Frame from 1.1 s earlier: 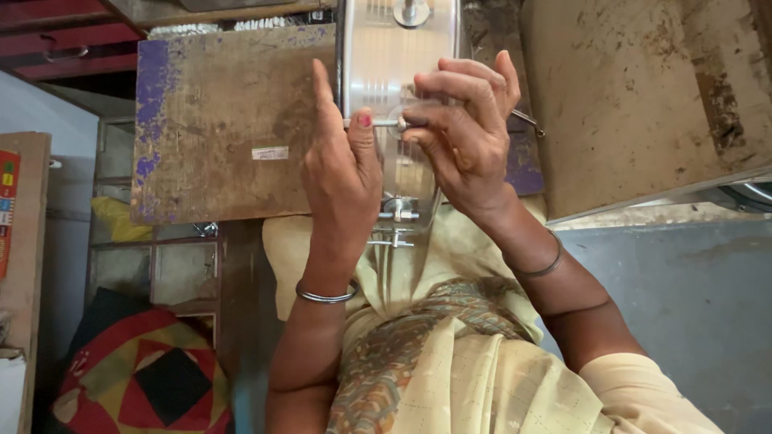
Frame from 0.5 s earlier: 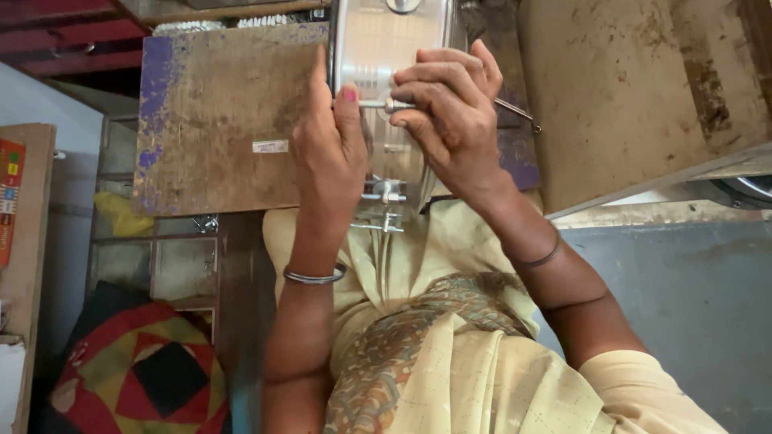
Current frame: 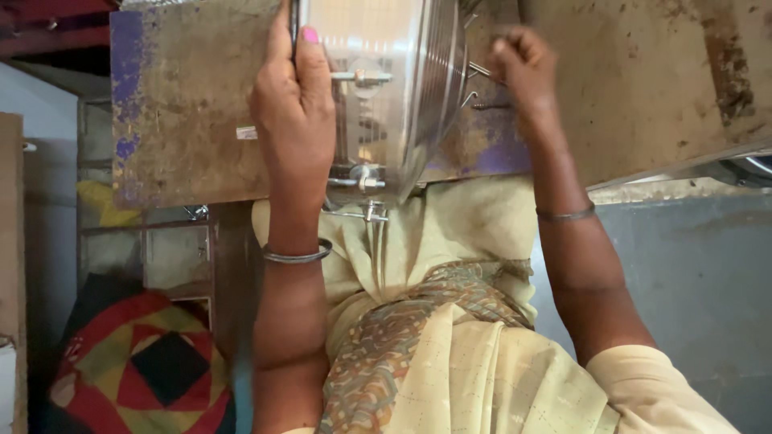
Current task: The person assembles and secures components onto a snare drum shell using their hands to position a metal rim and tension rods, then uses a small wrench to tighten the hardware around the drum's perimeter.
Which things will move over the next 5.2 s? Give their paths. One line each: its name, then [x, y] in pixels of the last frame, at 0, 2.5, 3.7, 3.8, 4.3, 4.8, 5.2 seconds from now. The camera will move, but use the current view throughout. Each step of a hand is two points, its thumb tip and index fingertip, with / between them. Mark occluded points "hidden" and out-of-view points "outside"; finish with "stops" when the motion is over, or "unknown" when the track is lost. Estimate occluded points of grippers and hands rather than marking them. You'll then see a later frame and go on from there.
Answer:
steel drum shell with rim: [376, 84] [386, 74] [391, 75] [390, 74] [388, 73] [384, 73] [365, 74]
hooked metal tension rod: [480, 69] outside outside outside outside [351, 3] [319, 32]
left hand: [308, 37]/outside [332, 39]/outside [346, 39]/outside [348, 39]/outside [348, 42]/outside [321, 51]/outside [296, 46]/[274, 31]
right hand: [498, 43]/[498, 48] outside outside outside [357, 17]/outside unknown

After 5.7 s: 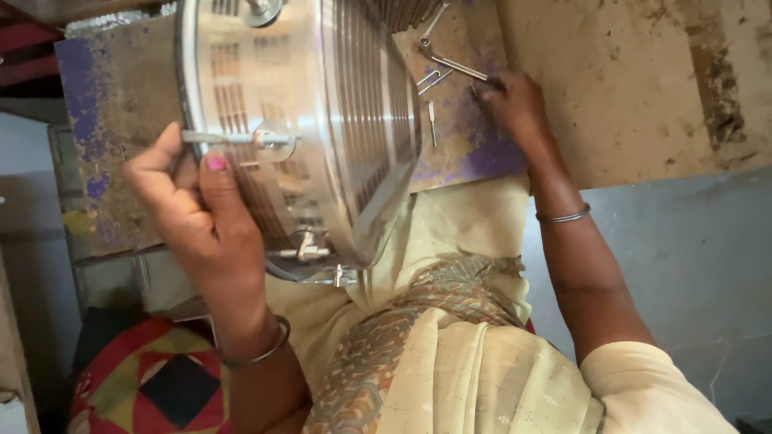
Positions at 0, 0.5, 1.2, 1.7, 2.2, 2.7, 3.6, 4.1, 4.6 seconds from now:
steel drum shell with rim: [296, 127] [289, 118] [281, 125] [283, 112] [292, 118] [281, 123] [279, 151] stops
hooked metal tension rod: [234, 139] [219, 142] [209, 171] [214, 167] [238, 156] [232, 130] [239, 118] stops
small metal nut: hidden hidden hidden hidden hidden [413, 2] [302, 102] stops
left hand: [213, 157]/[190, 143] [204, 160]/[175, 148] [198, 183]/[170, 175] [193, 180]/[169, 173] [216, 174]/[183, 157] [211, 156]/[172, 135] [211, 142]/[171, 122] stops
right hand: [483, 93]/[486, 82] [455, 124]/[452, 106] [436, 116]/[455, 80] [414, 47]/[411, 39] [372, 39]/[376, 34] [414, 7]/outside [305, 104]/[295, 83] [304, 104]/[296, 87] [307, 106]/[303, 87]

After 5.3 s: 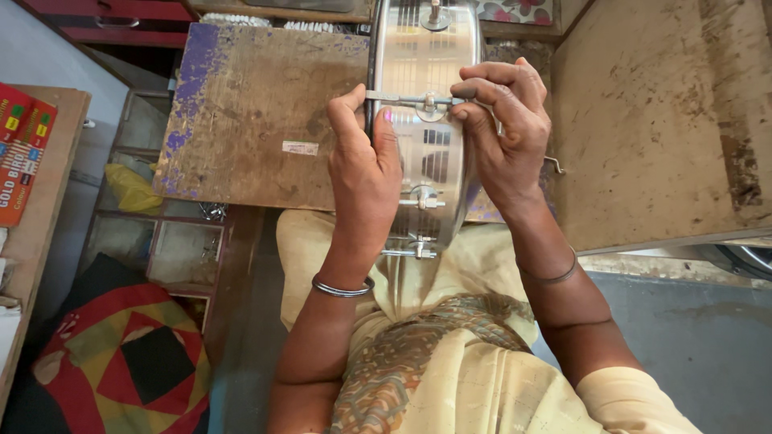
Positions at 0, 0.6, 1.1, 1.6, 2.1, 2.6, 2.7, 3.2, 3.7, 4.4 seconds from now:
small metal nut: [457, 101] [455, 105] [458, 104] [451, 101] [439, 103] [451, 99] [452, 99] [452, 106] [455, 95] [446, 97]
right hand: [455, 103]/[460, 88] [452, 101]/[464, 91] [450, 115]/[462, 97] [447, 99]/[462, 91] [434, 104]/[448, 95] [449, 97]/[459, 83] [462, 102]/[464, 84] [497, 114]/[466, 77] [472, 133]/[457, 77] [444, 94]/[457, 84]

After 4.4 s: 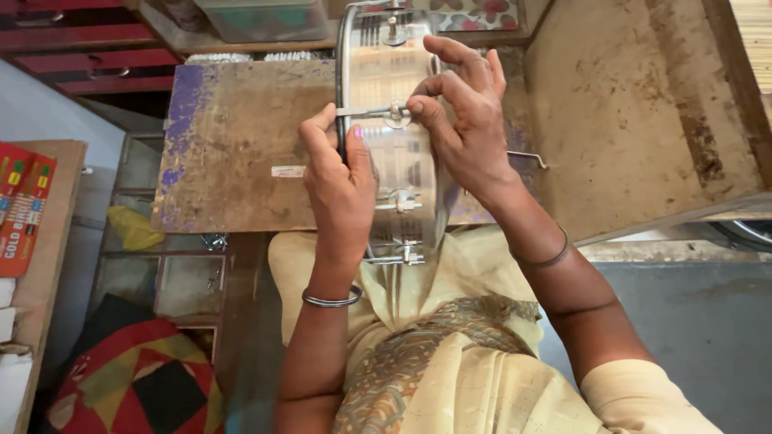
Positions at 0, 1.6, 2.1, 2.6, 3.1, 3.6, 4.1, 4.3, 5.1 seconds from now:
steel drum shell with rim: [393, 135] [407, 127] [409, 129] [414, 139] [402, 141] [402, 134] stops
hooked metal tension rod: [374, 112] [373, 102] [369, 105] [372, 103] [370, 101] [368, 99] [369, 99] [373, 99] [359, 101]
small metal nut: [413, 111] [401, 103] [401, 103] [401, 103] [399, 98] [397, 96] [397, 97] [403, 97] [396, 100]
left hand: [354, 133]/[332, 110] [356, 121]/[333, 99] [352, 124]/[329, 102] [356, 119]/[332, 101] [352, 118]/[329, 101] [353, 119]/[330, 100] [355, 116]/[332, 95] [354, 118]/[331, 96] [347, 119]/[325, 99]

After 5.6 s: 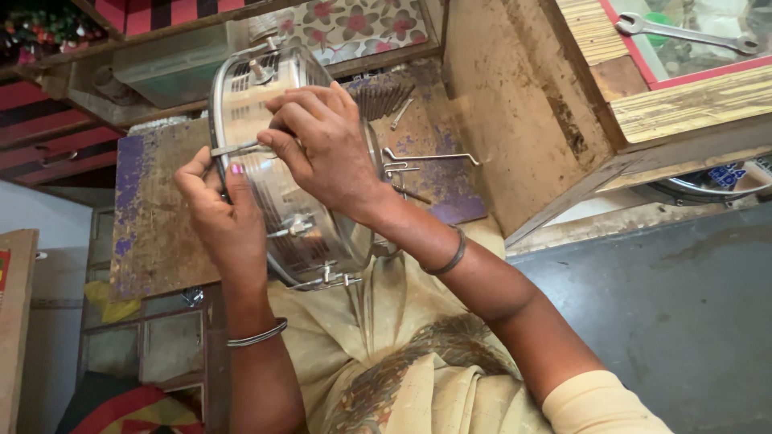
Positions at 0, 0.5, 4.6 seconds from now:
steel drum shell with rim: [296, 169] [291, 172] [333, 128]
hooked metal tension rod: [241, 148] [238, 148] [317, 106]
left hand: [233, 166]/[209, 150] [233, 170]/[206, 152] [304, 118]/[294, 110]

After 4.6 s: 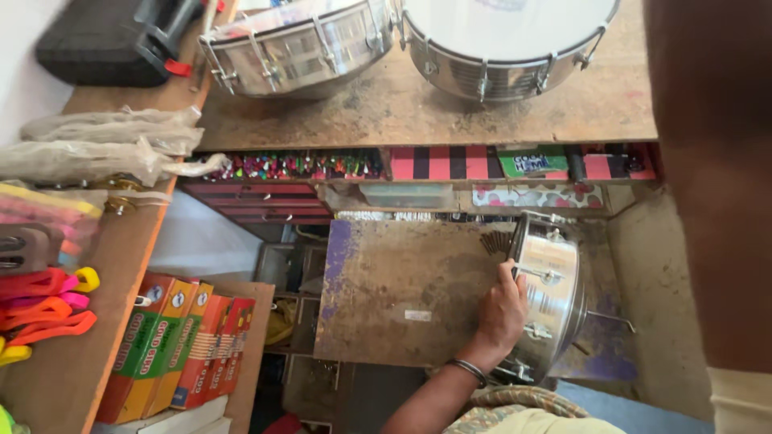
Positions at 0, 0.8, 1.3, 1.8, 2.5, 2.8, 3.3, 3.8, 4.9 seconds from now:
steel drum shell with rim: [546, 295] [540, 296] [547, 300] [545, 293] [542, 293] [547, 292] [554, 305] [550, 332] [498, 310]
hooked metal tension rod: [536, 271] [530, 264] [535, 271] [535, 261] [534, 261] [543, 260] [554, 271] [542, 295] [469, 291]
left hand: [522, 276]/[511, 262] [516, 269]/[503, 255] [522, 278]/[509, 264] [523, 269]/[508, 257] [525, 268]/[509, 255] [532, 267]/[517, 255] [542, 274]/[529, 259] [531, 300]/[519, 281] [455, 297]/[442, 280]

